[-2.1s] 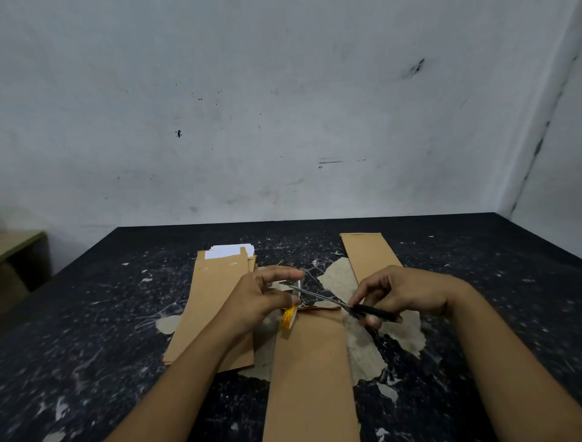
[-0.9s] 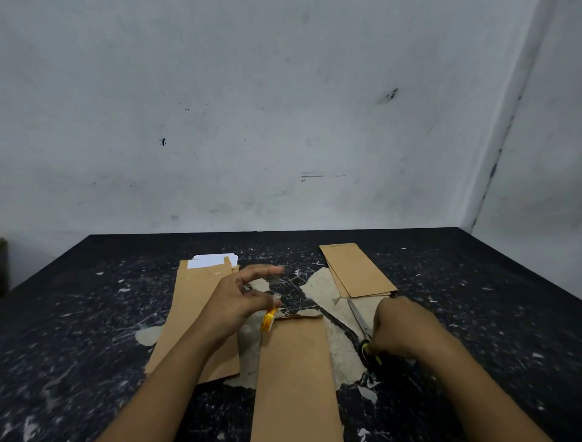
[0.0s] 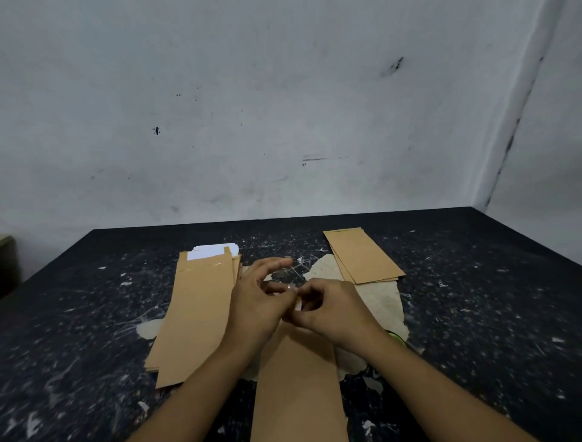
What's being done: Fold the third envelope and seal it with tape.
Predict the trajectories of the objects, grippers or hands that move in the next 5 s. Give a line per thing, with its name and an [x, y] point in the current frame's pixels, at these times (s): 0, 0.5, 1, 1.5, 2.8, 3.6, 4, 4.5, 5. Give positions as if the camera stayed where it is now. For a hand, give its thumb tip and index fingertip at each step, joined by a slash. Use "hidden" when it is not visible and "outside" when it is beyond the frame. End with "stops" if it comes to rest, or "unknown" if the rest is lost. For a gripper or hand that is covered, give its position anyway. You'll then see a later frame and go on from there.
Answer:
small yellow tape roll: [296, 302] [335, 301] [355, 323] stops
left hand: [294, 289]/[294, 259] [286, 278]/[288, 266] [288, 273]/[282, 270] [296, 285]/[285, 276] [290, 304]/[289, 294] [280, 289]/[278, 293] [276, 287]/[274, 295] [297, 286]/[299, 286] [284, 289]/[282, 294]
right hand: [284, 315]/[290, 299] [324, 313]/[340, 286] [310, 296]/[316, 276] [314, 288]/[315, 281] [313, 309]/[309, 297] [320, 289]/[316, 291] [326, 293]/[320, 298] [315, 286]/[308, 288] [322, 295]/[318, 298]

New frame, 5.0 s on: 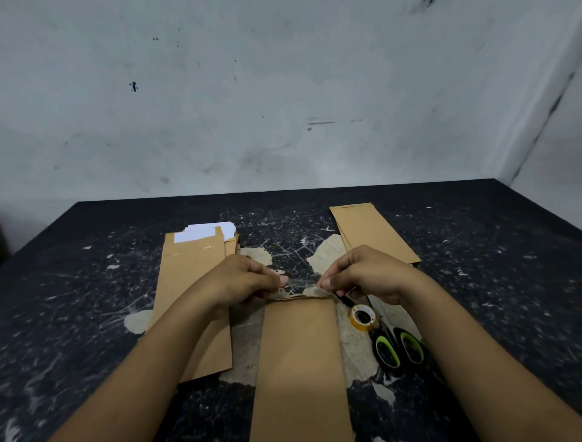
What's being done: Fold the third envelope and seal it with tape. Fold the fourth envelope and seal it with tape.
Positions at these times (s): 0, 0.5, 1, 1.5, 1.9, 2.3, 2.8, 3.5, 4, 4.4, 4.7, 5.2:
brown envelope: [301, 370] [301, 370] [301, 370] [299, 376] [303, 371] [306, 360] [319, 352] [311, 336] [361, 241] [372, 230] [372, 233] [368, 238]
brown envelope: [188, 284] [188, 284] [188, 284] [188, 284] [188, 284] [188, 284] [188, 284] [188, 284] [188, 284] [188, 284] [188, 284] [199, 305]
left hand: [286, 281]/[284, 286] [284, 289]/[280, 300] [284, 300]/[277, 300] [283, 298]/[276, 291] [281, 297]/[280, 297] [298, 285]/[286, 264] [284, 275]/[264, 257] [265, 262]/[244, 249] [247, 238]/[240, 235] [247, 242]/[246, 245] [250, 247]/[251, 249] [219, 254]/[169, 236]
right hand: [329, 287]/[324, 289] [336, 295]/[329, 299] [330, 301]/[325, 303] [323, 304]/[328, 295] [312, 292]/[317, 290] [301, 286]/[306, 290] [337, 281]/[334, 255] [328, 289]/[327, 275] [371, 205]/[366, 205] [376, 209]/[380, 209] [375, 213]/[382, 217] [350, 221]/[350, 223]

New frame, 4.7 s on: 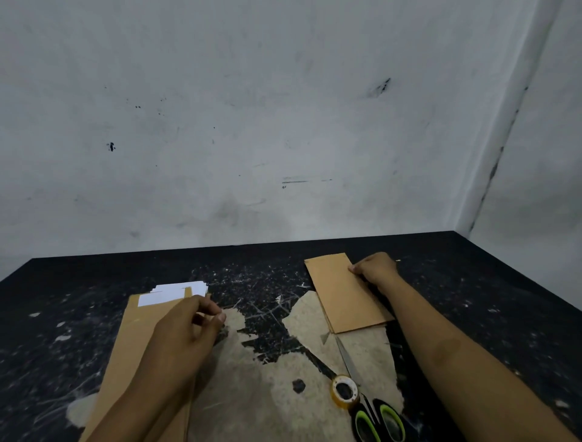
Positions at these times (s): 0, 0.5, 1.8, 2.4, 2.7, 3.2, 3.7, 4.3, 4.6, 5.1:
brown envelope: [346, 293] [338, 325] stops
brown envelope: [135, 355] [162, 383] [257, 416] [259, 431] [266, 439] outside outside outside outside outside
left hand: [221, 314]/[222, 316] [187, 321]/[132, 301] [209, 314]/[212, 303] [209, 333]/[212, 308] [213, 341]/[217, 320] [219, 350]/[223, 330] [229, 357]/[216, 360] [236, 354]/[208, 376] [227, 358]/[216, 364] [221, 341]/[224, 315]
right hand: [349, 268]/[355, 272] [324, 278]/[324, 281] [260, 361]/[248, 345] [264, 371]/[250, 356] [264, 382]/[250, 361] [272, 387]/[252, 366] [267, 381]/[257, 366] [258, 368]/[254, 355] [259, 368]/[255, 355] [264, 348]/[267, 330]

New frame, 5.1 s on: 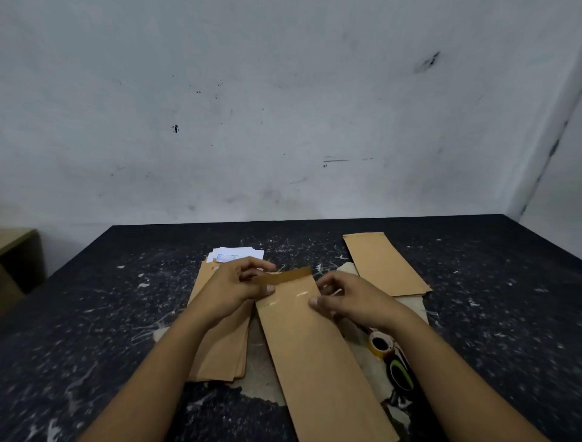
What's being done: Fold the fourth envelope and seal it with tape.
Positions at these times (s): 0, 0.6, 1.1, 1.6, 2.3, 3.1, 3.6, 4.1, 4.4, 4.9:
small yellow tape roll: [380, 344] [380, 344] [380, 344] [379, 346] [323, 289] hidden hidden [283, 296] hidden hidden
brown envelope: [316, 357] [336, 378] [318, 388] stops
left hand: [272, 292]/[274, 271] [286, 298]/[297, 293] [329, 349]/[321, 319] [379, 352]/[382, 340] [314, 294]/[319, 297] [303, 283]/[285, 298] [301, 293]/[288, 296] [295, 300]/[305, 284] [301, 304]/[320, 296] [300, 311]/[321, 300]
right hand: [309, 300]/[311, 288] [324, 307]/[325, 295] [337, 307]/[341, 299] [354, 281]/[358, 282] [331, 281]/[328, 281] [343, 264]/[343, 267] [346, 265]/[347, 269] [343, 271]/[344, 274] [344, 277]/[345, 279] [346, 287]/[360, 290]

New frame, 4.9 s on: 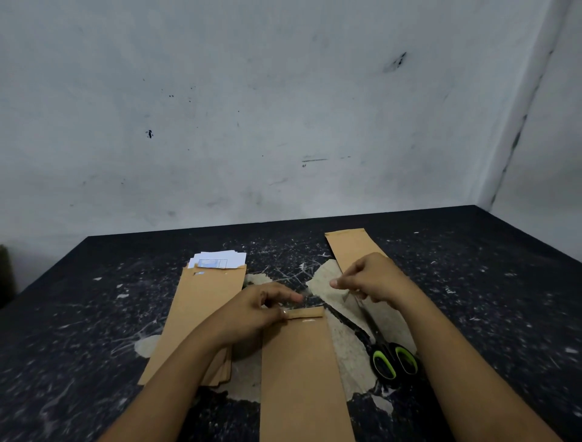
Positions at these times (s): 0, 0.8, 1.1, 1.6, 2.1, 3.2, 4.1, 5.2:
black and green scissors: [381, 347] [377, 351] [393, 365] [351, 318] [335, 314] [384, 351] [386, 366] [386, 366]
small yellow tape roll: hidden [268, 319] [264, 315] [258, 306] [267, 315] [278, 318] [307, 307] [352, 343]
left hand: [284, 310]/[304, 298] [284, 306]/[298, 286] [280, 302]/[293, 282] [272, 293]/[281, 270] [281, 299]/[289, 276] [291, 308]/[297, 273] [303, 298]/[300, 272] [288, 290]/[296, 274]
right hand: [328, 284]/[342, 286] [388, 368]/[393, 350] [416, 389]/[398, 370] [370, 335]/[348, 320] [348, 329]/[332, 315] [395, 364]/[392, 349] [291, 320]/[304, 314] [329, 299]/[329, 295]

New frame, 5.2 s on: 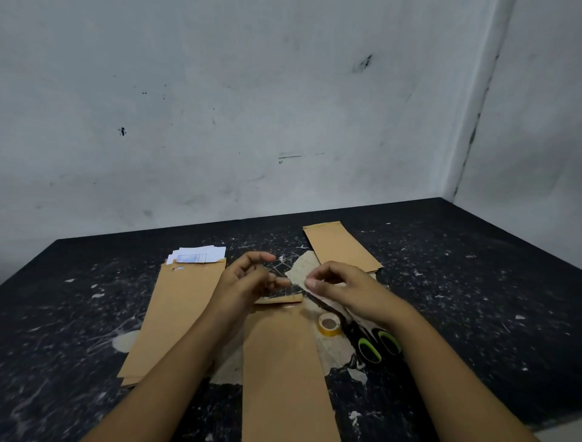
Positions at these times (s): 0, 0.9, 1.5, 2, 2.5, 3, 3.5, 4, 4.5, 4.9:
brown envelope: [284, 372] [284, 372] [284, 372] [284, 372] [285, 379] [285, 369] [290, 344] [288, 341] [288, 309] [342, 238]
left hand: [267, 277]/[274, 261] [267, 292]/[268, 293] [252, 290]/[256, 282] [256, 307]/[249, 292] [258, 306]/[253, 294] [258, 300]/[256, 289] [270, 280]/[248, 263] [255, 284]/[245, 266] [238, 252]/[227, 251] [210, 250]/[203, 247]
right hand: [306, 282]/[306, 279] [295, 293]/[289, 291] [299, 285]/[296, 276] [302, 303]/[301, 297] [295, 303]/[304, 291] [273, 289]/[282, 288] [279, 279]/[295, 257] [309, 277]/[303, 257] [302, 276]/[298, 269] [346, 222]/[349, 219]

